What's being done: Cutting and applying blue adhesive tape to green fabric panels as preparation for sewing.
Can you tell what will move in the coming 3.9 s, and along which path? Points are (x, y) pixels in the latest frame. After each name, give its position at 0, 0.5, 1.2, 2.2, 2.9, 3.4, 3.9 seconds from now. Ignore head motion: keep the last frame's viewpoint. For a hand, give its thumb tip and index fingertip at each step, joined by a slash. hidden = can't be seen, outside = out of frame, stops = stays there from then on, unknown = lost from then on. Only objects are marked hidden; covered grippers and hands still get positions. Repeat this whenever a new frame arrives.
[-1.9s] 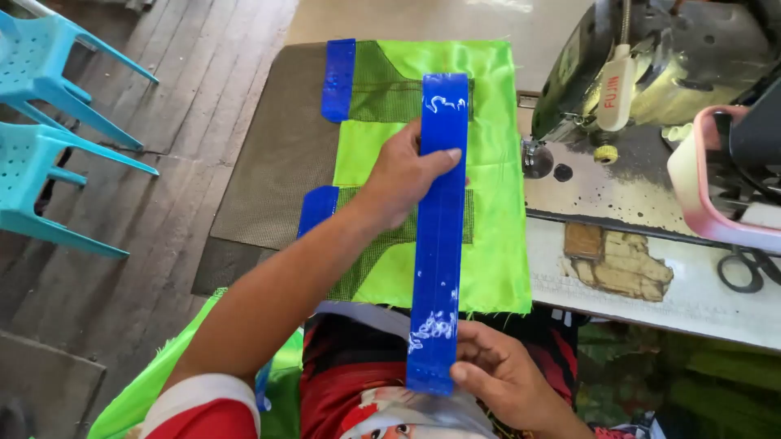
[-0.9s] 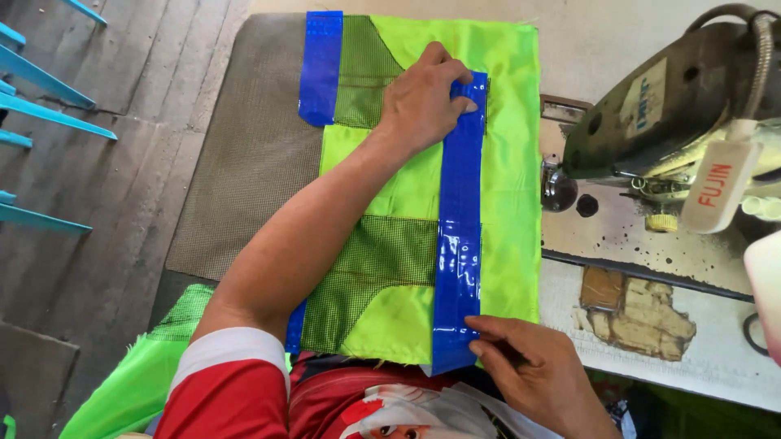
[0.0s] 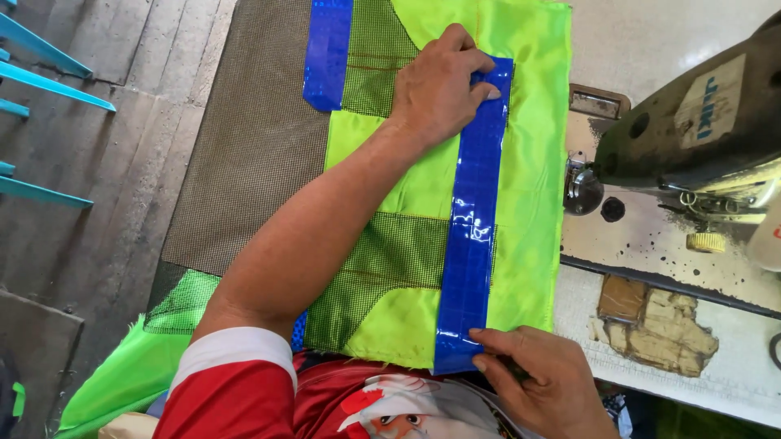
long blue tape strip: (472, 217) (472, 221) (471, 222) (458, 298) (469, 267) (468, 266) (463, 266)
green fabric panel with black mesh: (403, 195) (403, 195) (399, 206) (385, 307) (363, 242) (353, 239) (363, 354)
left hand: (502, 92)/(491, 70) (501, 94)/(490, 88) (483, 118)/(494, 91) (473, 188)/(495, 157) (478, 209)/(497, 173) (458, 196)/(493, 175) (471, 206)/(485, 171)
right hand: (475, 359)/(470, 330) (472, 361)/(470, 334) (534, 342)/(517, 315) outside/(497, 433) (583, 270)/(593, 219) (767, 245)/(773, 265) (707, 321)/(725, 285)

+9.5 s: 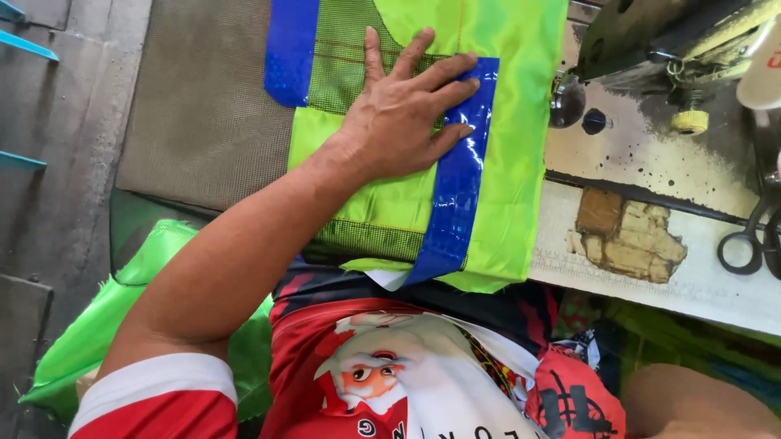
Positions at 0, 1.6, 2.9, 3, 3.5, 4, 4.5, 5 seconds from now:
long blue tape strip: (458, 180) (461, 174) (468, 178) (465, 174) (470, 172) (470, 176) (479, 173) (473, 178)
green fabric panel with black mesh: (323, 128) (367, 173) (351, 143) (337, 134) (338, 140) (339, 148) (345, 157) (342, 154)
left hand: (469, 128)/(477, 81) (391, 103)/(423, 96) outside outside unknown
right hand: (705, 363)/(656, 322) (474, 134)/(479, 91) (475, 128)/(486, 91) (470, 125)/(482, 95) (477, 122)/(483, 91) (477, 122)/(486, 90) (483, 126)/(493, 91) (484, 124)/(492, 89)

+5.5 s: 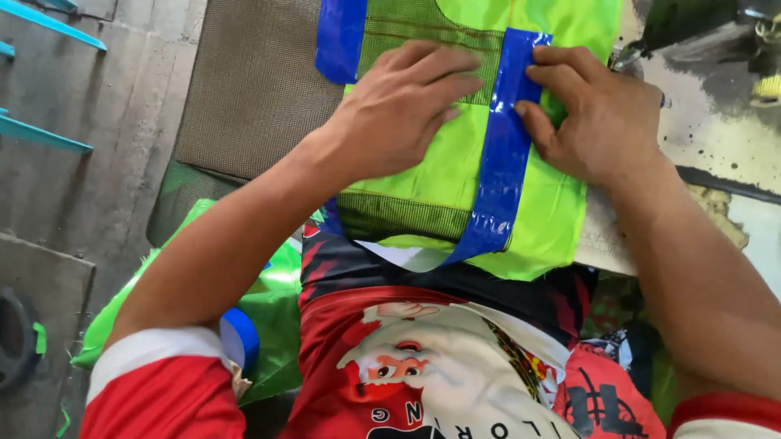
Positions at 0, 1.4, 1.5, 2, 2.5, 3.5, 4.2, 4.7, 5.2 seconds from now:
long blue tape strip: (503, 159) (505, 145) (505, 144) (505, 148) (504, 151) (503, 161) (500, 159) (500, 152) (501, 186)
green fabric panel with black mesh: (427, 171) (400, 131) (403, 122) (399, 127) (388, 110) (392, 155) (374, 80) stops
left hand: (453, 113)/(482, 84) (432, 59)/(481, 51) (440, 54)/(472, 47) (434, 66)/(461, 51) (387, 40)/outside (508, 103)/(515, 66) (511, 106)/(525, 56) (511, 107)/(527, 58) (522, 99)/(535, 54)
right hand: (516, 101)/(529, 67) (513, 102)/(529, 58) (513, 102)/(529, 59) (514, 105)/(528, 61) (514, 104)/(529, 62) (524, 99)/(536, 67) (595, 263)/(580, 230) (492, 317)/(479, 280) (493, 307)/(477, 298)

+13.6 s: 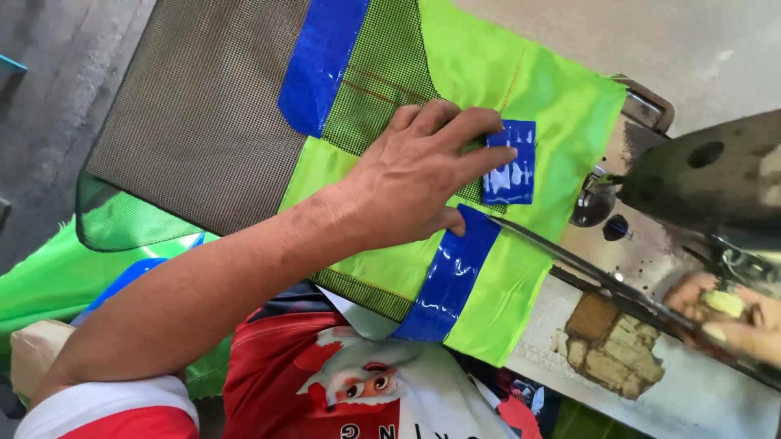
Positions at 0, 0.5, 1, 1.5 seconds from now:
long blue tape strip: (449, 278) (437, 293) (355, 337) (269, 349)
black scissors: (653, 305) (737, 309) (761, 367) (761, 367)
short blue tape piece: (510, 162) (518, 165) (506, 168) (387, 293)
left hand: (457, 230)/(508, 153) (465, 262)/(465, 217) (345, 295)/(349, 281) (252, 313)/(240, 286)
right hand: (705, 345)/(674, 330) (724, 367)/(751, 346) (508, 209)/(560, 165) (398, 323)/(414, 303)

